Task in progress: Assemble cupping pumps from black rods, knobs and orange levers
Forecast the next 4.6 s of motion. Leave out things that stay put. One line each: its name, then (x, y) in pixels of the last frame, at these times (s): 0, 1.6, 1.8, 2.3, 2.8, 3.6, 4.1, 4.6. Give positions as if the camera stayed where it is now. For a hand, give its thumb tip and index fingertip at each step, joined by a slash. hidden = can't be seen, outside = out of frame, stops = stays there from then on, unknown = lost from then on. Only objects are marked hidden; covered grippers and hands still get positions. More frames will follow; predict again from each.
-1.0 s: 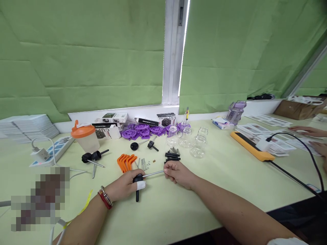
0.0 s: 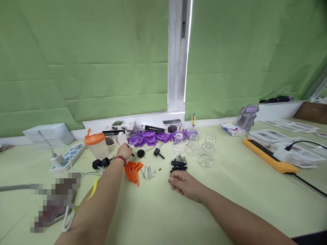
black pump knob with metal rod: (105, 162) (105, 147) (117, 157) (126, 164) (131, 167) (142, 186) (144, 185) (144, 187)
small brass nut: (160, 169) (160, 169) (160, 169) (160, 168) (163, 161) (173, 181) hidden hidden
left hand: (132, 148)/(131, 147) (113, 145)/(111, 144) (120, 151)/(119, 150) (124, 160)/(127, 156) (135, 162)/(137, 159) (150, 183)/(149, 182) (151, 183)/(151, 184) (154, 188)/(150, 188)
right hand: (169, 178)/(172, 185) (168, 182)/(167, 182) (167, 173)/(162, 171) (164, 169)/(162, 171) (164, 164)/(162, 165) (172, 181)/(174, 180) stops

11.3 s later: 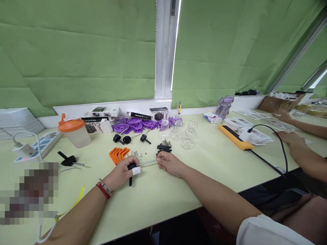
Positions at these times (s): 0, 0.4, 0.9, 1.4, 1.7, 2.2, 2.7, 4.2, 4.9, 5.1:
black pump knob with metal rod: (131, 167) (132, 166) (120, 156) (99, 138) (105, 139) (99, 139) stops
black pump knob with metal rod: (68, 161) (68, 161) (68, 161) (68, 161) (68, 161) hidden hidden (113, 155) (127, 167) (128, 167)
small brass nut: (146, 153) (146, 153) (146, 153) (146, 153) (146, 153) (146, 153) (146, 153) (145, 154) (156, 160) (157, 160)
left hand: (141, 168)/(138, 166) (141, 168)/(138, 167) (130, 154)/(127, 153) (105, 139)/(103, 137) (110, 140)/(107, 138) (91, 143)/(86, 142) unknown
right hand: (157, 160)/(158, 161) (156, 160)/(158, 163) (157, 154)/(158, 161) (158, 155)/(158, 163) (158, 156)/(158, 164) (158, 157)/(157, 165) (157, 157)/(158, 165) (147, 155)/(147, 158) (157, 163)/(157, 161) (156, 163)/(157, 161)

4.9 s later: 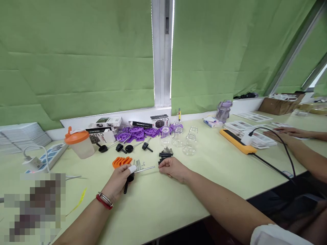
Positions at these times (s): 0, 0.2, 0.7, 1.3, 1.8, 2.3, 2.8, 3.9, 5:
left hand: (137, 166)/(134, 172) (136, 167)/(136, 171) (140, 174)/(135, 182) (139, 175)/(136, 181) (140, 174)/(137, 181) (139, 173)/(136, 180) stops

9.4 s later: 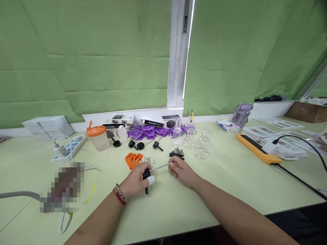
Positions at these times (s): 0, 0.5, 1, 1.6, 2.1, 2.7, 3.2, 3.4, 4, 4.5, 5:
black pump knob with metal rod: (146, 175) (142, 136) (147, 144) stops
black pump knob with metal rod: (156, 144) (156, 144) (156, 144) (156, 144) (156, 144) (156, 144) (156, 144) (156, 144) (156, 145) (139, 147) (118, 155)
left hand: (152, 177)/(151, 176) (145, 138)/(145, 135) (149, 144)/(148, 141) (151, 145)/(148, 142) (127, 152)/(120, 142) (123, 176)/(118, 164) (123, 176)/(118, 165) unknown
right hand: (169, 163)/(170, 167) (168, 165)/(167, 172) (167, 168)/(167, 174) (167, 167)/(166, 175) (174, 161)/(172, 161) (186, 170)/(189, 158) (186, 171)/(188, 159) (186, 167)/(189, 157) (162, 150)/(162, 151) (149, 155)/(150, 156) (141, 171)/(144, 172)

